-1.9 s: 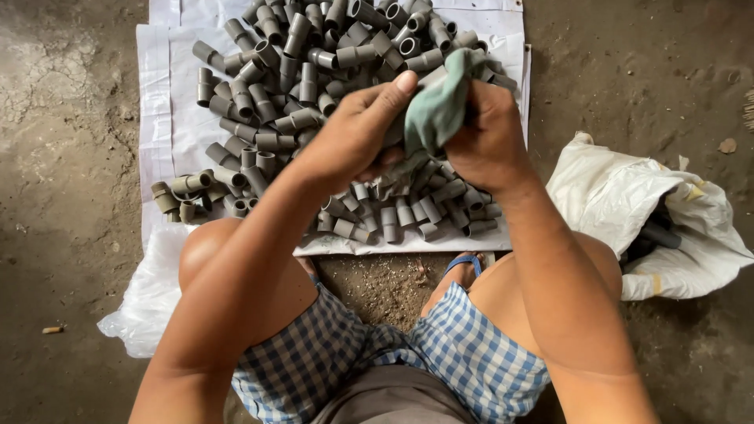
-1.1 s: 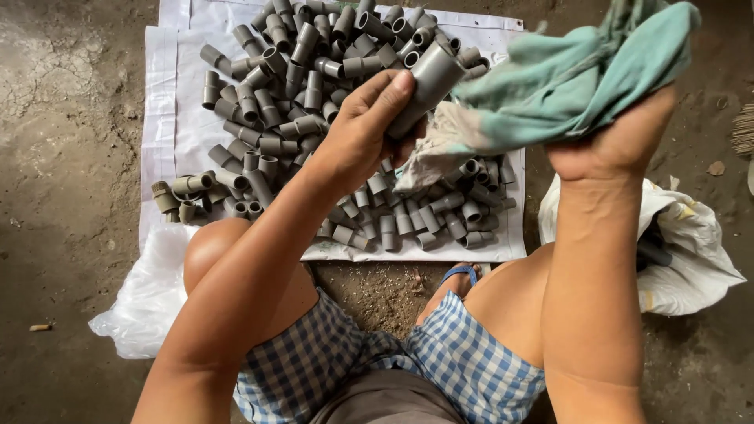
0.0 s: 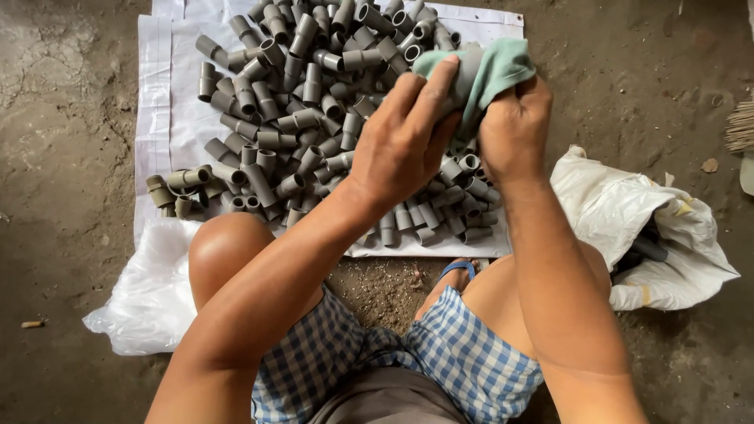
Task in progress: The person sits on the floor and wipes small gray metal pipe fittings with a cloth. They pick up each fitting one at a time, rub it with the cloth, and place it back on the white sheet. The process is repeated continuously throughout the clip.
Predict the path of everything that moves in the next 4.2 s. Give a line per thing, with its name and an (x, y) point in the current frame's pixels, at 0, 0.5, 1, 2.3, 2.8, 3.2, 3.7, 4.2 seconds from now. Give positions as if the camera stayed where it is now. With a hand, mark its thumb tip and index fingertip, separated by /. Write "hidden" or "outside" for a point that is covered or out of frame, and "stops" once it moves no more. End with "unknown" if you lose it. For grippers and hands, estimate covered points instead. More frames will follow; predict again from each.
gray pipe fitting: (454, 85) (446, 75) (446, 110) (453, 94) (422, 83) (419, 67) (431, 109) (439, 117)
green cloth rag: (490, 75) (515, 76) (491, 82) (498, 71) (458, 122) (481, 104) (464, 127) (518, 111)
left hand: (455, 110)/(449, 59) (453, 100)/(436, 43) (460, 137)/(437, 87) (456, 103)/(458, 67) (451, 93)/(433, 51) (418, 79)/(419, 35) (422, 117)/(438, 84) (442, 129)/(474, 94)
right hand: (500, 56)/(469, 85) (595, 19)/(540, 44) (501, 66)/(478, 112) (475, 70)/(465, 79) (475, 77)/(476, 64) (525, 55)/(508, 53) (457, 118)/(453, 92) (529, 70)/(502, 54)

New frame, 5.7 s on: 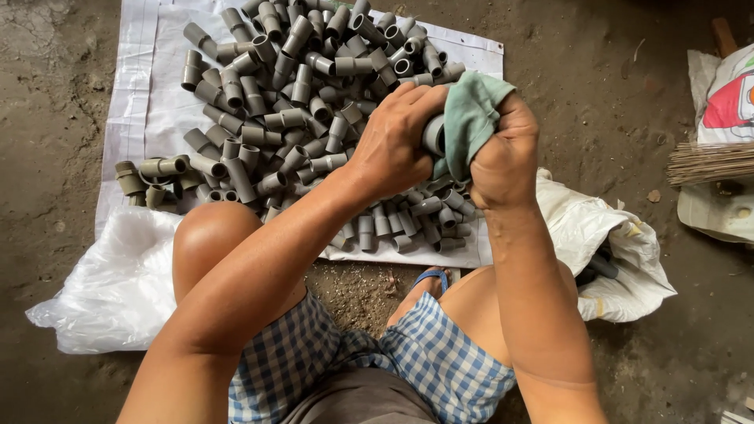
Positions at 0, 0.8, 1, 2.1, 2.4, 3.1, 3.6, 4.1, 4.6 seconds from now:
gray pipe fitting: (436, 134) (415, 105) (427, 127) (440, 161) (464, 191) (444, 203) (423, 197) (456, 227) (451, 228)
green cloth rag: (470, 118) (454, 110) (495, 99) (400, 217) (414, 224) (473, 232) (462, 231) (471, 244) (466, 244)
left hand: (432, 139)/(459, 115) (446, 126)/(434, 106) (452, 130)/(449, 124) (479, 191)/(473, 183) (493, 214)/(490, 183) (438, 166)/(521, 198) (417, 166)/(505, 191) (485, 233)/(479, 220) (479, 226)/(475, 217)
right hand: (468, 88)/(458, 108) (446, 117)/(446, 92) (516, 87)/(519, 68) (466, 174)/(450, 178) (474, 198)/(461, 205) (461, 232)/(469, 239) (449, 225)/(455, 227) (464, 241)/(471, 235) (446, 247)/(460, 244)

